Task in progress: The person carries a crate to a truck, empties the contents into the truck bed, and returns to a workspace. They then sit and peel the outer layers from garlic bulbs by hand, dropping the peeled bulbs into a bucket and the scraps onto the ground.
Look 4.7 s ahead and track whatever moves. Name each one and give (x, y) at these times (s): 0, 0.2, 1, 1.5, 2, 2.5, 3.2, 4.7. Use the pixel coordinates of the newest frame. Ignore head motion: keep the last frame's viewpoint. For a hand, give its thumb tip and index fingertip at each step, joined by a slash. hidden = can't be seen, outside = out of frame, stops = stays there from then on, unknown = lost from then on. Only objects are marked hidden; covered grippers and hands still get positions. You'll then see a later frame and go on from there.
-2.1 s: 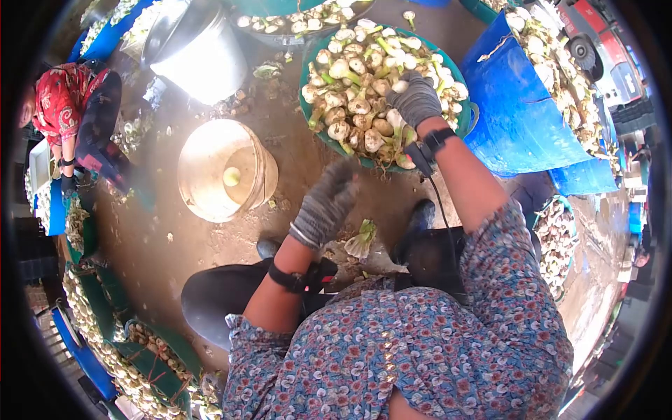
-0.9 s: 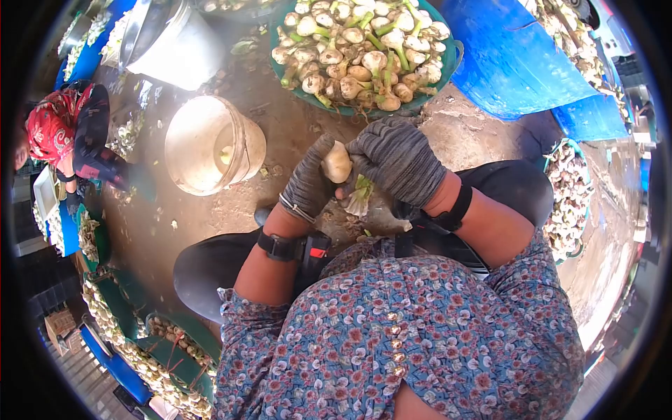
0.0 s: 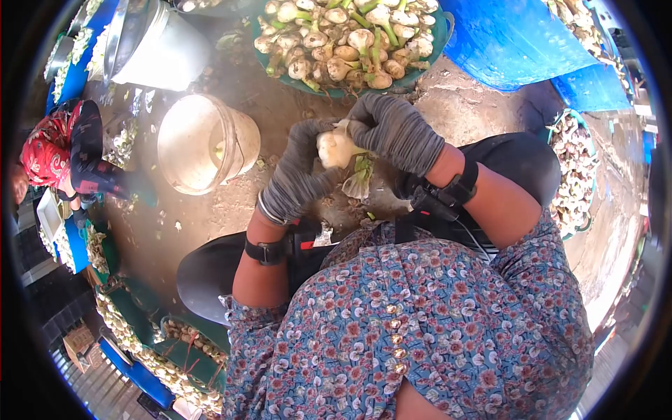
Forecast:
garlic bulb with green stalk: (336, 148) (328, 142) (277, 127) (312, 122) (302, 138) (306, 139) (279, 145) (280, 153)
left hand: (348, 171)/(332, 126) (343, 164)/(320, 112) (243, 132)/(294, 117) (291, 130)/(288, 102) (309, 127)/(300, 121) (317, 145)/(309, 121) (238, 143)/(291, 116) (249, 136)/(247, 135)
right hand: (353, 131)/(353, 124) (350, 143)/(349, 128) (347, 176)/(338, 130) (337, 127)/(334, 115) (336, 147)/(328, 132) (330, 147)/(325, 133) (331, 143)/(328, 100) (311, 165)/(297, 158)

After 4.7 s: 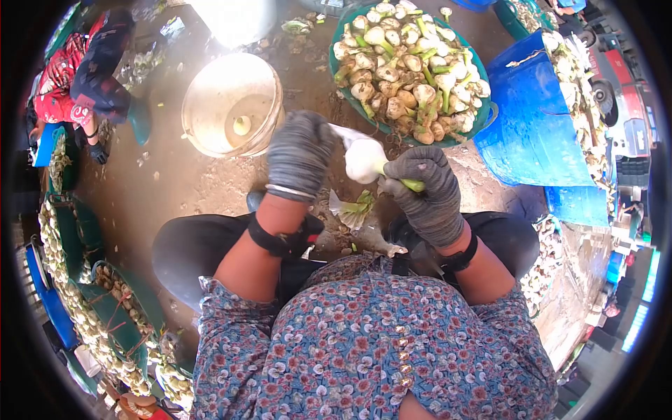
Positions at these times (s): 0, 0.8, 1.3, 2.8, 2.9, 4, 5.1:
garlic bulb with green stalk: (365, 161) (386, 145) (356, 155) hidden hidden hidden hidden
garlic bulb with green stalk: hidden hidden hidden (365, 157) (364, 162) (369, 158) (358, 177)
left hand: (324, 128)/(320, 126) (323, 141)/(328, 134) (348, 148)/(339, 148) (361, 139)/(371, 148) (359, 142)/(371, 151) (381, 176)/(369, 137) (361, 200)/(361, 151)
right hand: (386, 184)/(385, 174) (408, 157)/(409, 143) (369, 183)/(371, 183) (384, 171)/(387, 158) (386, 174)/(387, 162) (408, 144)/(409, 142) (372, 170)/(374, 159)

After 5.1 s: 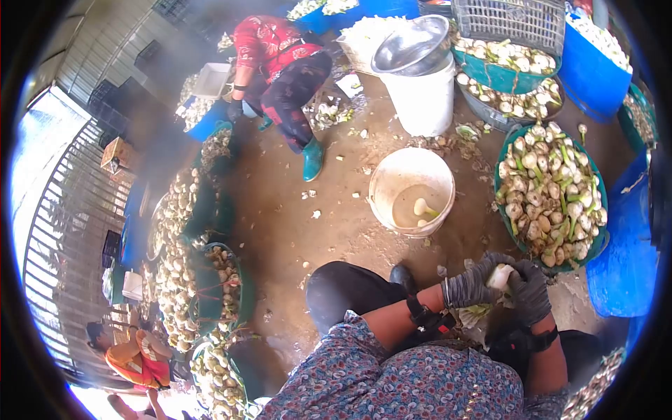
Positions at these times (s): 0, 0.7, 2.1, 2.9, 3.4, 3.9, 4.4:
garlic bulb with green stalk: hidden hidden (538, 214) (516, 265) (512, 266) (511, 279) (516, 288)
left hand: (498, 293)/(509, 259) (503, 301)/(511, 259) (492, 233)/(494, 226) (517, 276)/(518, 248) (509, 273)/(518, 250) (513, 295)/(522, 265) (517, 307)/(525, 271)
right hand: (511, 274)/(514, 267) (512, 276)/(514, 273) (532, 225)/(542, 200) (539, 265)/(543, 261) (528, 278)/(531, 262) (522, 282)/(523, 278) (530, 291)/(534, 285)

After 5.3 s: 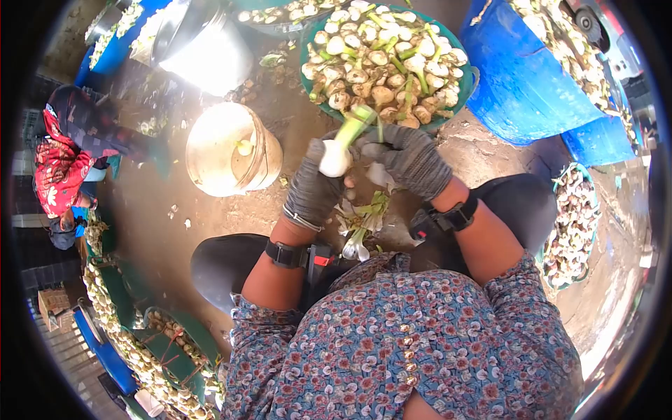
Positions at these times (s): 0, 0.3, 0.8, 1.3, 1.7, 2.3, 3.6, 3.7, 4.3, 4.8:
garlic bulb with green stalk: (337, 156) (312, 154) (339, 165) (356, 178) (346, 182) (233, 140) hidden hidden hidden hidden
garlic bulb with long green stalk: hidden hidden hidden hidden hidden hidden (322, 148) (325, 150) (310, 154) (321, 171)
left hand: (312, 138)/(346, 140) (281, 135)/(325, 140) (325, 148)/(353, 155) (370, 200)/(354, 153) (357, 195)/(346, 152) (250, 147)/(273, 136) (330, 157)/(320, 135) (333, 161)/(319, 135) (300, 162)/(310, 132) (313, 176)/(330, 152)
right hand: (366, 154)/(370, 146) (371, 164)/(376, 134) (360, 164)/(354, 151) (367, 169)/(372, 163) (372, 160)/(383, 156) (365, 124)/(380, 110) (347, 144)/(347, 136) (349, 144)/(350, 138) (362, 130)/(363, 118) (372, 142)/(365, 122)

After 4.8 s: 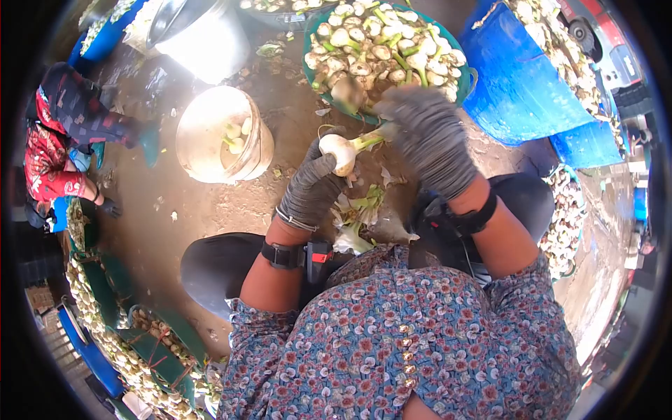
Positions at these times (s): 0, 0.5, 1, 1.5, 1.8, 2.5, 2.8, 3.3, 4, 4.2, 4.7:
garlic bulb with long green stalk: (339, 153) (359, 167) (369, 177) (327, 138) (358, 147) (365, 149) (345, 147) (343, 162) (358, 134) (265, 103) hidden
left hand: (331, 158)/(345, 136) (374, 188)/(366, 142) (372, 193)/(369, 145) (325, 148)/(328, 128) (363, 160)/(355, 134) (385, 167)/(378, 146) (366, 168)/(355, 144) (354, 168)/(344, 139) (332, 140)/(335, 138) (349, 146)/(344, 143) (345, 126)/(351, 131)
right hand: (393, 127)/(388, 106) (377, 155)/(376, 153) (382, 161)/(381, 155) (393, 202)/(391, 185) (389, 149)/(387, 133) (391, 140)/(388, 132) (368, 145)/(366, 131) (379, 186)/(366, 171) (376, 137)/(372, 128) (291, 125)/(289, 101) (404, 117)/(410, 100)

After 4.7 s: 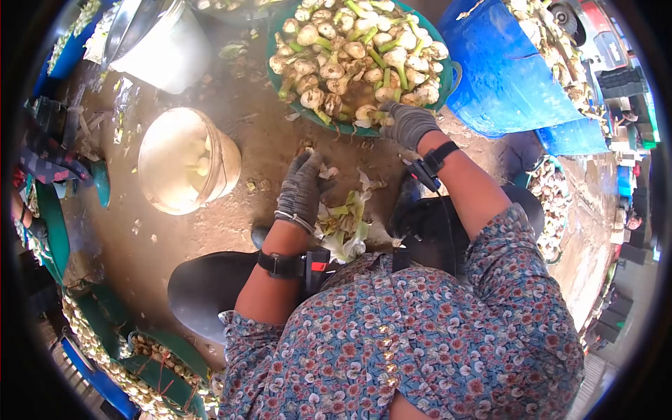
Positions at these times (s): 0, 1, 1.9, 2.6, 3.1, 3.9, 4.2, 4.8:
brownish garlic bulb with green stalk: (384, 118) (356, 187) (355, 188) (359, 200) (366, 201) (360, 189) (365, 186) (345, 180)
left hand: (313, 153)/(320, 155) (357, 199)/(348, 170) (355, 200)/(350, 171) (374, 218)/(363, 176) (375, 219)/(367, 179) (319, 181)/(315, 170) (343, 191)/(339, 184) (298, 186)/(286, 167)
right hand: (380, 130)/(386, 108) (387, 174)/(390, 168) (381, 183)/(382, 178) (377, 192)/(375, 182) (380, 190)/(373, 175) (375, 190)/(380, 185) (356, 205)/(369, 192) (361, 193)/(363, 183)

